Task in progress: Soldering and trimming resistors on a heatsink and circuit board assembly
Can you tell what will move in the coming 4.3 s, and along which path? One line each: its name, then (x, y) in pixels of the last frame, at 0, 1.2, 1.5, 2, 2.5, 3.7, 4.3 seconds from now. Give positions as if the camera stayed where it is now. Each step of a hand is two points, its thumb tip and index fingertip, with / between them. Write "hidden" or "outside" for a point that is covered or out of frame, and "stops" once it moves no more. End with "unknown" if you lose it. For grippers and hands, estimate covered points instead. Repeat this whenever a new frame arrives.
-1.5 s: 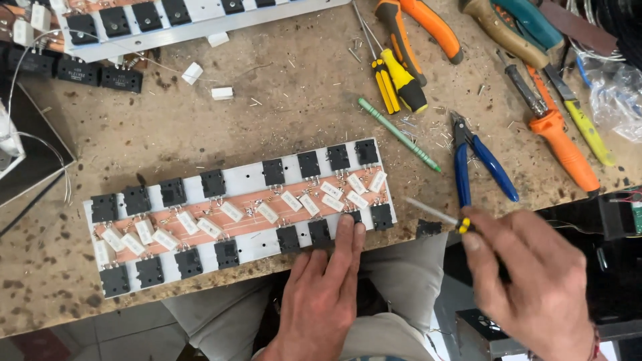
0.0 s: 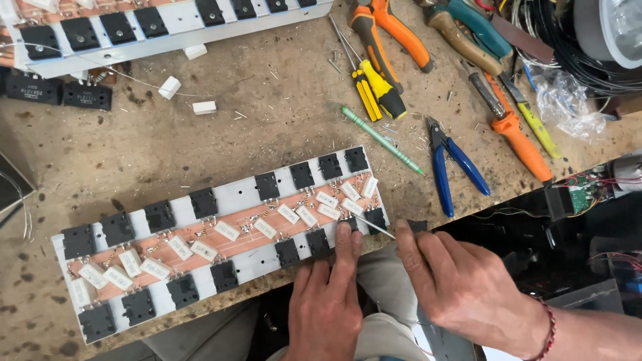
small yellow and black screwdriver: (393, 237) (402, 232) (403, 231) (414, 202) (400, 211) (402, 219) (413, 221)
left hand: (349, 265)/(352, 231) (349, 264)/(353, 230) (348, 264)/(355, 230) (349, 265)/(356, 232) (351, 263)/(355, 230) (328, 269)/(358, 233) (330, 271)/(360, 237)
right hand: (419, 246)/(400, 221) (408, 246)/(407, 220) (407, 245)/(406, 218) (387, 236)/(408, 200) (378, 221)/(394, 204) (382, 236)/(394, 210) (397, 242)/(406, 205)

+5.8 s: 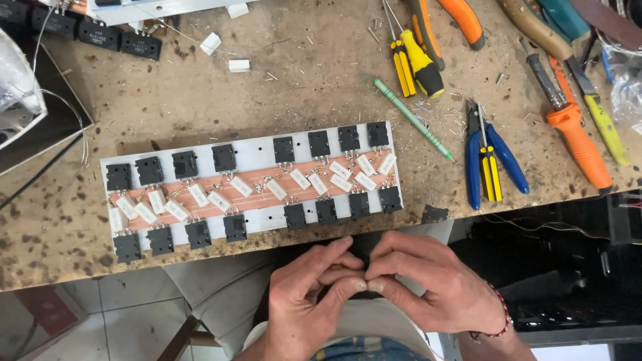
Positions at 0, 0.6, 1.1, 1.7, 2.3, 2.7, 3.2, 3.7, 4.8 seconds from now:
orange-handled soldering iron: (567, 119) (567, 119) (567, 119) (567, 119) (567, 119) (567, 119) (567, 119) (567, 119) (594, 170)
small resistor with wire leads: hidden (362, 256) (366, 264) (370, 266) (366, 279) (363, 270) (352, 251) (368, 252) hidden
left hand: (357, 278)/(345, 237) (354, 268)/(339, 235) (359, 269)/(353, 241) (366, 273)/(358, 245) (359, 283)/(348, 248) (359, 277)/(348, 245) (352, 257)/(333, 233) (369, 272)/(357, 248) (337, 198)/(323, 188)
right hand: (373, 281)/(369, 275) (384, 253)/(377, 258) (384, 261)/(378, 264) (386, 266)/(377, 251) (376, 273)/(372, 259) (373, 268)/(367, 257) (372, 246)/(374, 235) (372, 256)/(371, 248) (587, 204)/(592, 173)

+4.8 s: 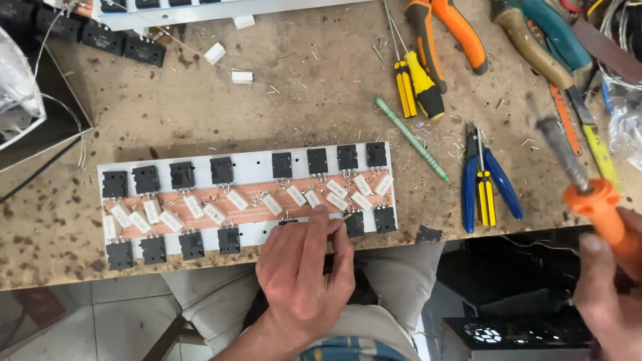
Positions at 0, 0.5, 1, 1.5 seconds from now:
orange-handled soldering iron: (594, 203) (494, 279) (476, 279) (472, 279)
left hand: (339, 219)/(326, 210) (342, 206)/(335, 195) (345, 208)/(347, 187) (342, 205)/(342, 180)
right hand: (585, 236)/(591, 204) (509, 304)/(526, 267) (490, 302)/(502, 269) (492, 304)/(493, 277)

